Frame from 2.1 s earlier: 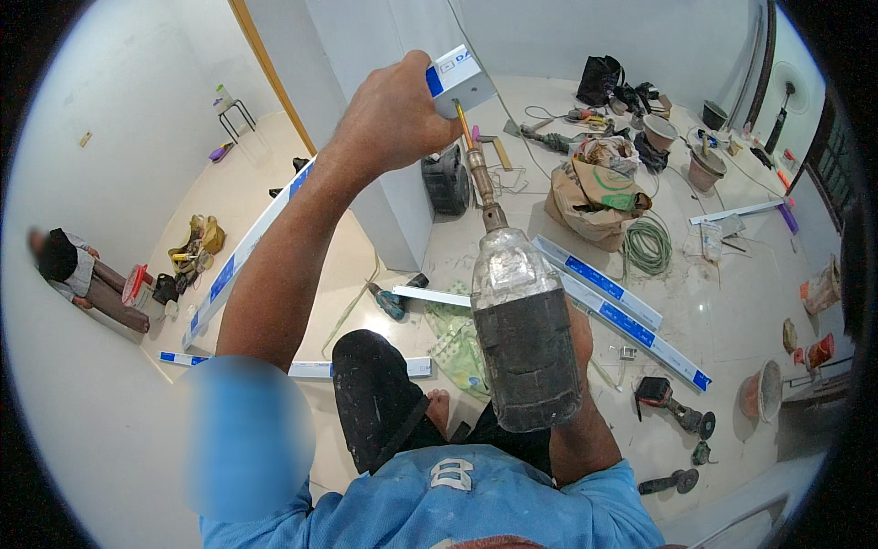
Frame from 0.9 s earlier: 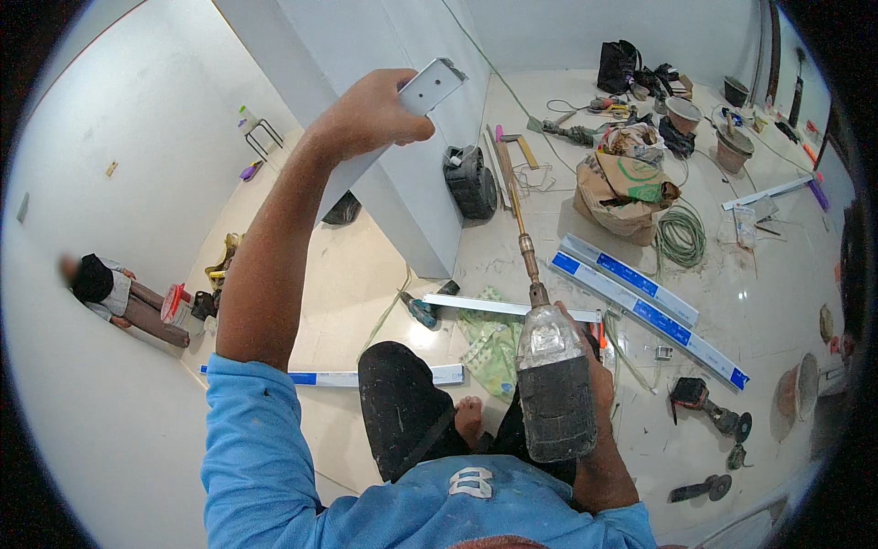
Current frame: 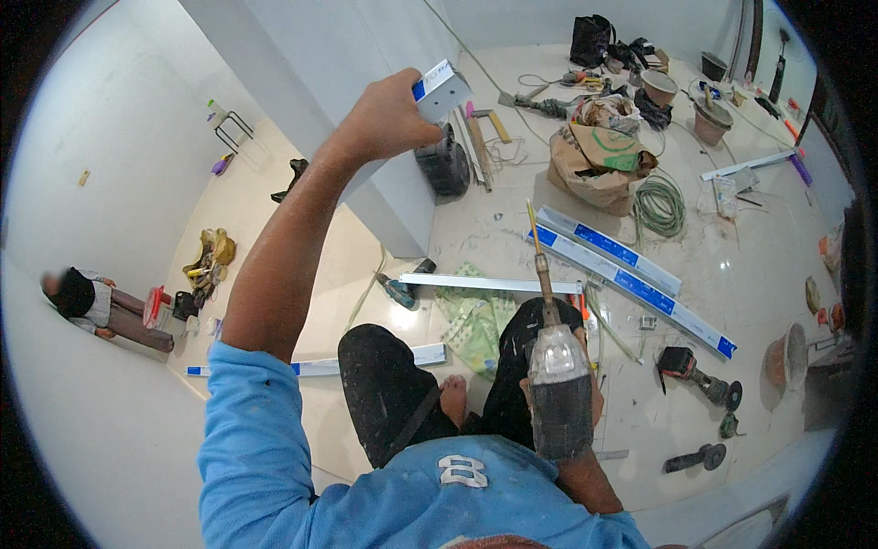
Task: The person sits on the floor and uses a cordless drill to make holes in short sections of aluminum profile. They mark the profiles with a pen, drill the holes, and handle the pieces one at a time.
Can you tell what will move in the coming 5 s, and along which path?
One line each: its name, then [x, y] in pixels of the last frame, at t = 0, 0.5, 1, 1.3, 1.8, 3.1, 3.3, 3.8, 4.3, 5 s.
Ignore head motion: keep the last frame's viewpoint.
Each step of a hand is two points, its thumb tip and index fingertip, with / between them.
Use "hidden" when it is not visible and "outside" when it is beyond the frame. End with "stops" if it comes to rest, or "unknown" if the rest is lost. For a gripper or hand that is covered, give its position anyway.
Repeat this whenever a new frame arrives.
cordless impact drill: [560, 384] [533, 335] [527, 313] [526, 311] [525, 311] [504, 317] [500, 317] [500, 312] [482, 307] [529, 299]
long aluminum profile: [302, 220] [278, 251] [271, 250] [272, 251] [272, 250] [279, 246] [278, 247] [281, 247] [275, 236] [236, 262]
long gold hex-head screw: [534, 228] [464, 158] [456, 144] [456, 144] [457, 144] [456, 149] [454, 147] [454, 145] [433, 138] [455, 113]
left hand: [424, 132]/[414, 103] [432, 138]/[415, 107] [436, 135]/[418, 110] [439, 138]/[420, 111] [441, 142]/[421, 113] [443, 141]/[422, 116] [446, 141]/[421, 114] [444, 146]/[423, 119] [418, 129]/[396, 104] [384, 94]/[359, 77]
right hand: [550, 372]/[562, 332] [497, 336]/[523, 285] [484, 322]/[516, 265] [488, 323]/[511, 270] [483, 326]/[518, 261] [467, 320]/[508, 255] [467, 318]/[498, 262] [473, 311]/[507, 251] [458, 299]/[490, 239] [478, 287]/[473, 270]

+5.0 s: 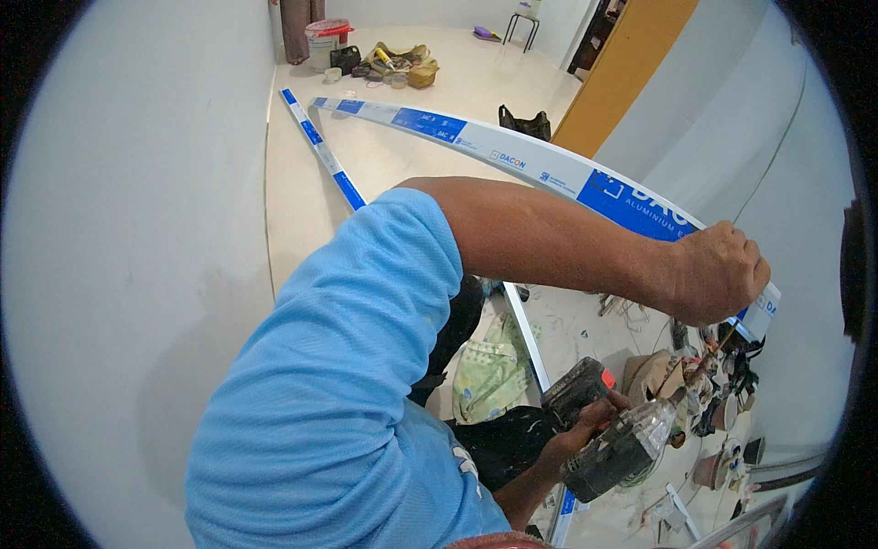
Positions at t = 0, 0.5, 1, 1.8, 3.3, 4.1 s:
cordless impact drill: [615, 442] [608, 450] [480, 397] [450, 421] [453, 414] [452, 410]
long aluminum profile: [528, 158] [544, 149] [630, 56] [477, 93] [501, 125] [490, 132]
long gold hex-head screw: [719, 344] [730, 345] [485, 153] [419, 185] [428, 160] [425, 162]
left hand: [726, 293]/[735, 270] [755, 270]/[762, 243] [612, 140]/outside [546, 171]/[502, 1] [555, 187]/[524, 44] [547, 188]/[515, 54]
right hand: [607, 404]/[614, 392] [598, 399]/[607, 392] [471, 364]/[485, 327] [431, 379]/[468, 358] [434, 370]/[476, 345] [434, 373]/[472, 340]

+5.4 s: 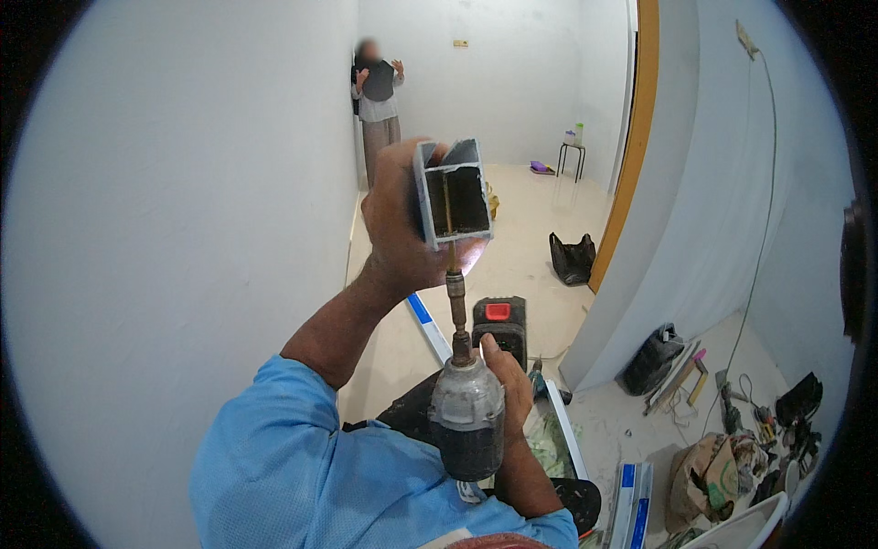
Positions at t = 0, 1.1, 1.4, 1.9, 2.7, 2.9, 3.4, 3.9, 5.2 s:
cordless impact drill: [468, 409] [476, 409] [488, 406] [538, 390] [533, 394] [529, 394] [536, 395] [533, 395] [555, 390]
long aluminum profile: [453, 192] [486, 205] [511, 201] [574, 180] [572, 164] [566, 156] [575, 152] [574, 136] [575, 121]
long gold hex-head screw: [450, 225] [474, 217] [496, 212] [558, 200] [553, 206] [543, 209] [551, 209] [549, 204] [570, 195]
left hand: [492, 224]/[442, 147] [492, 216]/[469, 136] [534, 232]/[503, 137] [584, 211]/[577, 138] [575, 193]/[566, 125] [563, 185]/[561, 119] [577, 183]/[572, 122] [571, 166]/[572, 113] [575, 154]/[574, 98]
right hand: [456, 376]/[475, 337] [462, 372]/[484, 332] [537, 342]/[478, 336] [594, 333]/[531, 330] [578, 326]/[537, 332] [578, 334]/[519, 336] [571, 343]/[531, 321] [564, 339]/[530, 324] [567, 346]/[546, 323]

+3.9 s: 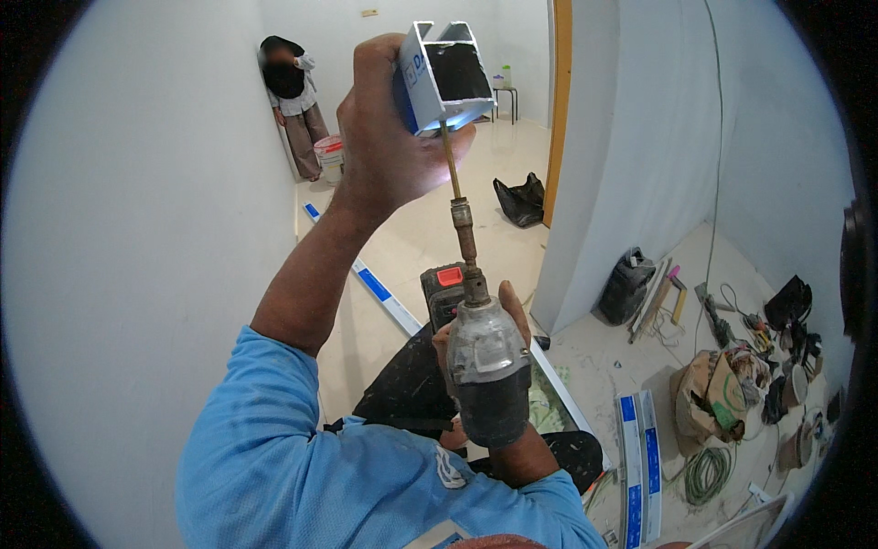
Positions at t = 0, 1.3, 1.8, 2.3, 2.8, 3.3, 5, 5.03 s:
cordless impact drill: [487, 362] [507, 356] [644, 318] [600, 432] [524, 449] stops
long aluminum profile: [442, 78] [441, 62] [519, 89] [437, 223] [454, 274] [428, 260] [418, 268] [417, 268]
long gold hex-head screw: [450, 158] [457, 145] [527, 179] [586, 326] [565, 409] stops
left hand: [452, 112]/[426, 53] [457, 96]/[429, 35] [514, 120]/[507, 68] [606, 276]/[621, 244] [580, 377]/[591, 363] [571, 396]/[589, 377] stops
right hand: [501, 299]/[460, 292] [500, 310]/[474, 288] [617, 312]/[660, 281] [594, 455]/[618, 426] [559, 454]/[571, 444] [613, 422]/[598, 425] [575, 407]/[570, 413] [575, 408]/[570, 414]

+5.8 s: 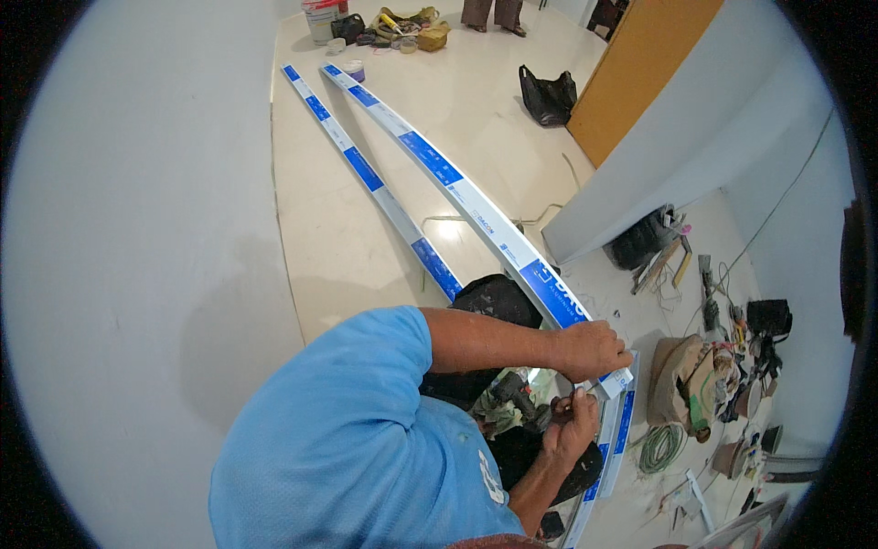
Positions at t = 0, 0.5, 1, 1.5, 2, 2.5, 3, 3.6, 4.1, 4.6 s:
long aluminum profile: [480, 213] [555, 266] [511, 251] [495, 245] [474, 230] stops
long aluminum profile: [377, 188] [377, 188] [377, 188] [377, 188] [377, 188] [391, 219] [414, 187] [468, 254] [474, 302] [477, 288]
short aluminum profile with end brackets: [573, 388] [573, 388] [573, 388] [573, 388] [573, 388] [549, 325] [564, 310] [640, 324] [649, 351] [684, 393]
long gold hex-head screw: [576, 394] [592, 386] [607, 430] hidden hidden hidden hidden hidden hidden hidden
left hand: [596, 371]/[613, 359] [595, 355]/[613, 345] [537, 344]/[550, 334] [520, 341]/[529, 336] [475, 332]/[491, 317] [462, 325]/[476, 319] [486, 285]/[510, 273] [550, 386]/[580, 362] [548, 392]/[583, 365] [518, 389]/[568, 371]
right hand: [584, 391]/[576, 395] [589, 412]/[587, 393] [617, 426]/[618, 417] [609, 420]/[608, 414] [610, 411]/[609, 407] [560, 385]/[577, 376] [580, 369]/[592, 362] [636, 404]/[658, 400] [645, 434]/[666, 429] [669, 421]/[688, 420]

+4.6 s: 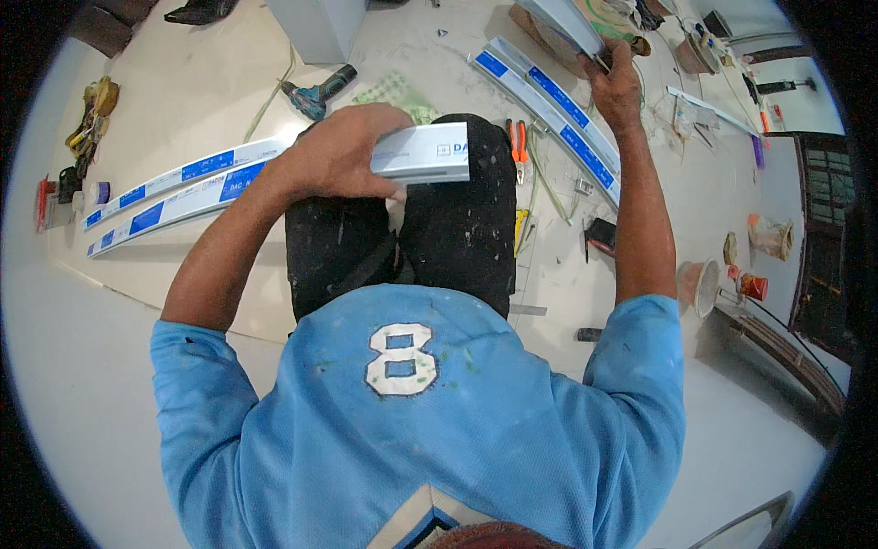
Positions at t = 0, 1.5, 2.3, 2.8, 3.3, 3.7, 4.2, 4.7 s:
long aluminum profile: [268, 178] [247, 182] [244, 184] [248, 183] [244, 182] [248, 181] [252, 177] [256, 176]
short aluminum profile with end brackets: [565, 22] [466, 37] [421, 23] [413, 25] [412, 22] [412, 19] [416, 26] [424, 28]
left hand: [388, 191]/[405, 125] [456, 45]/[466, 43] [423, 48]/[403, 11] [414, 45]/[394, 10] [416, 39]/[399, 4] [418, 41]/[403, 1] [418, 41]/outside [427, 38]/outside
right hand: [582, 57]/[599, 39] [534, 38]/[539, 30] [456, 148]/[467, 131] [460, 151]/[465, 139] [459, 150]/[464, 137] [456, 153]/[462, 133] [458, 152]/[465, 131] [463, 149]/[465, 128]

